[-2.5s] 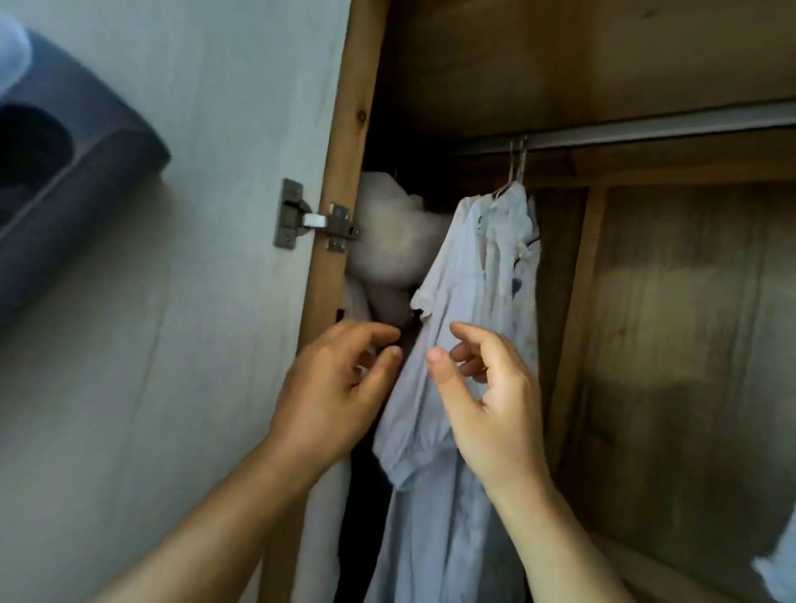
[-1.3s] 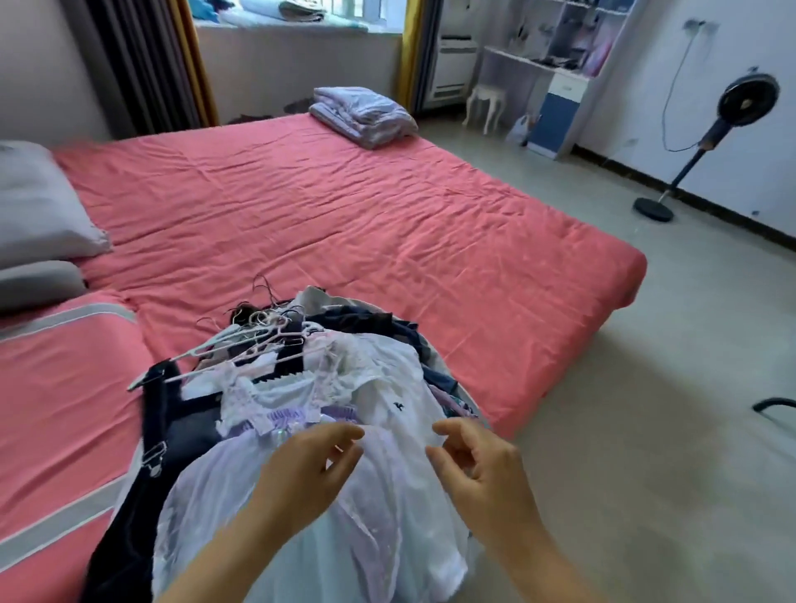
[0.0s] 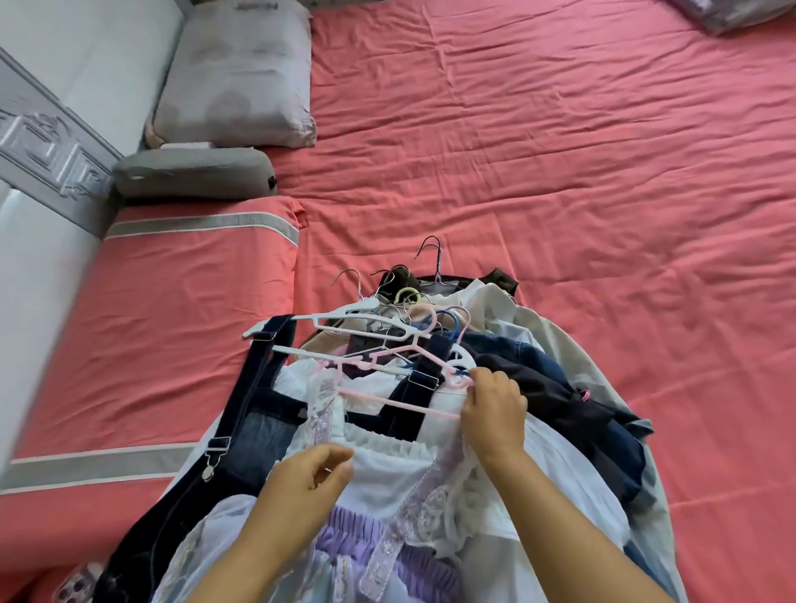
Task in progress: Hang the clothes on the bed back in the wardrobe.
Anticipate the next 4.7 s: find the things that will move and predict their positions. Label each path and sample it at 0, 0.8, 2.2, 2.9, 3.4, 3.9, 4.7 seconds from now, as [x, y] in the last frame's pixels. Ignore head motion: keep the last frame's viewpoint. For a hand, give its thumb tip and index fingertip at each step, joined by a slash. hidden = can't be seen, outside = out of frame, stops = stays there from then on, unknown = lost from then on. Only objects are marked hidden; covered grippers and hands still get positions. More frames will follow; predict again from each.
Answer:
lilac and blue frilly dress on pink hanger: [373, 528] outside hidden hidden hidden hidden hidden

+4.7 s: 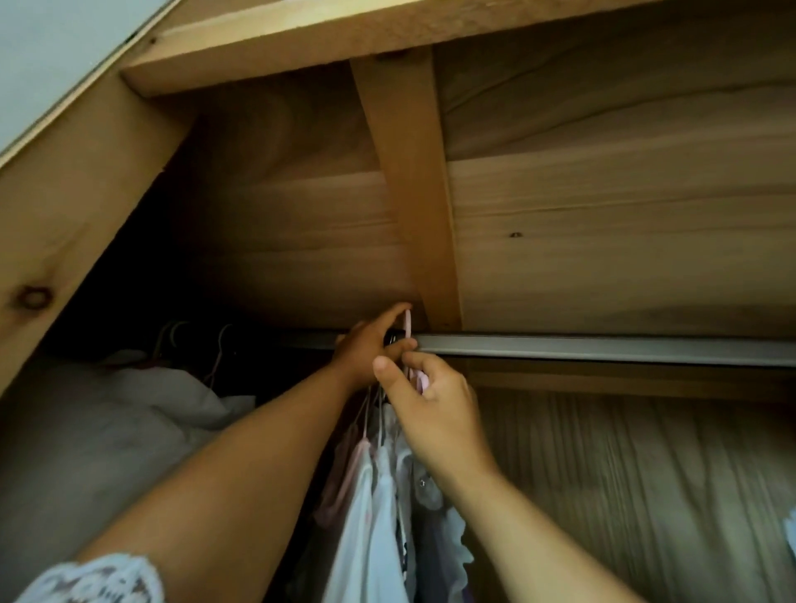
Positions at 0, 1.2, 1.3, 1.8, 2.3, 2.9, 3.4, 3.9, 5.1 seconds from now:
lilac and blue frilly dress on pink hanger: [442, 547] [414, 563] [408, 585] outside stops
left hand: [415, 337]/[410, 301] [397, 364]/[392, 322] [390, 355]/[387, 324] [343, 456]/[364, 424] unknown
right hand: [376, 357]/[390, 344] [358, 435]/[397, 374] [358, 433]/[394, 378] outside/[337, 542] unknown

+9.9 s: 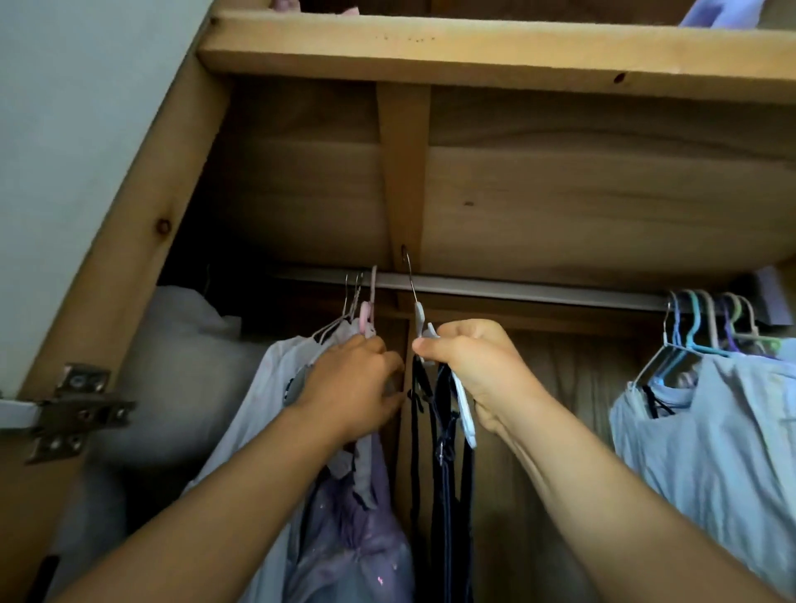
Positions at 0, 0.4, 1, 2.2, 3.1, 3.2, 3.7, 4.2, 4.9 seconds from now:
dark denim overalls on white hanger: [444, 510] [417, 483] [402, 484] outside stops
left hand: [414, 381]/[409, 356] [395, 368]/[395, 348] [371, 363]/[380, 350] [321, 459]/[328, 417] unknown
right hand: [415, 342]/[430, 348] [390, 327]/[399, 327] [370, 352]/[391, 335] [355, 473]/[416, 394] unknown

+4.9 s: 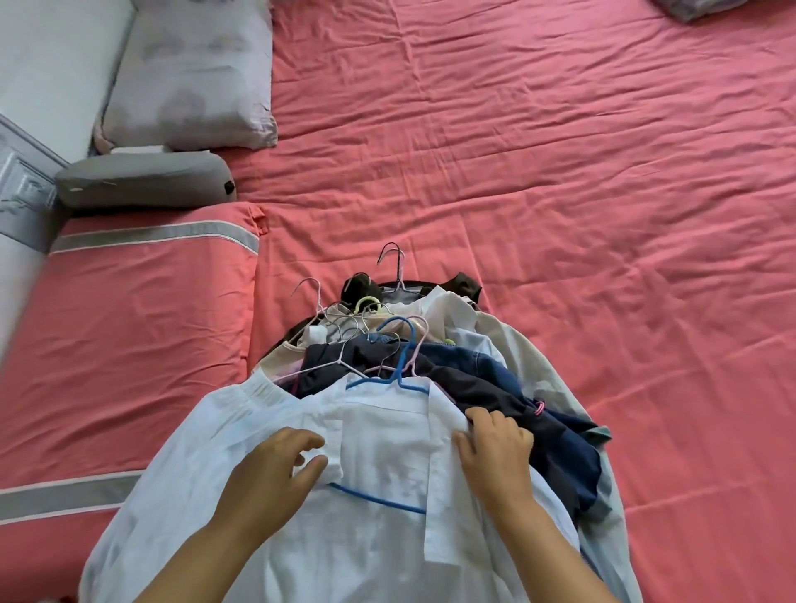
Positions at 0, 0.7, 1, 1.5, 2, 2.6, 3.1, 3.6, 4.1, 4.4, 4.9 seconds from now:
white shirt on blue hanger: [373, 535] outside outside hidden hidden hidden hidden hidden hidden hidden hidden
left hand: [325, 458]/[329, 449] [206, 584]/[238, 513] unknown
right hand: [460, 447]/[467, 437] outside unknown

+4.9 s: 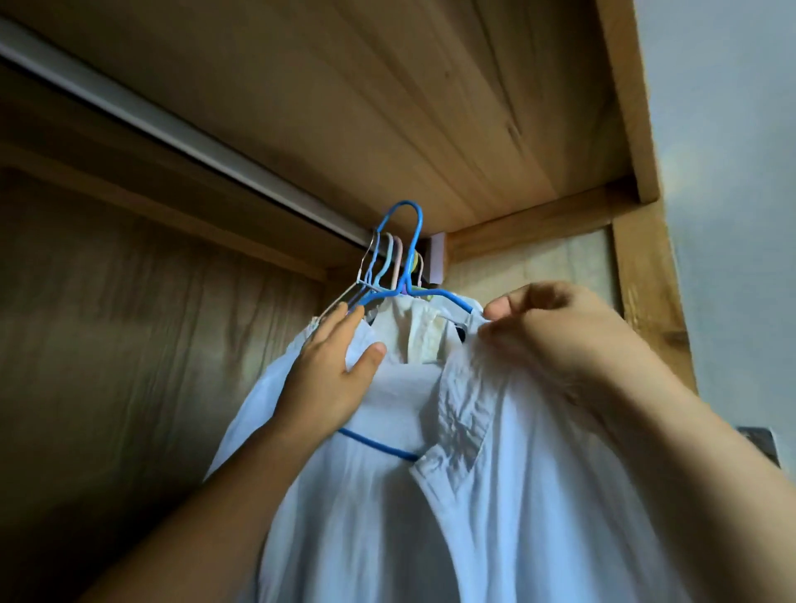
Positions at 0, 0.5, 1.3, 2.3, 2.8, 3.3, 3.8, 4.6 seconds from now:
white shirt on blue hanger: [423, 497] [354, 528] [434, 534] [366, 454] [370, 477] [382, 498] outside outside
left hand: [383, 340]/[360, 303] [310, 341]/[284, 296] [370, 274]/[407, 281] [311, 283]/[317, 284] [343, 344]/[335, 344] [347, 370]/[325, 335] [405, 557]/[387, 501] unknown
right hand: [485, 322]/[488, 324] [387, 327]/[391, 331] [514, 365]/[491, 355] [410, 269]/[403, 259] [383, 306]/[395, 295] [431, 394]/[466, 333] outside/[605, 599] unknown

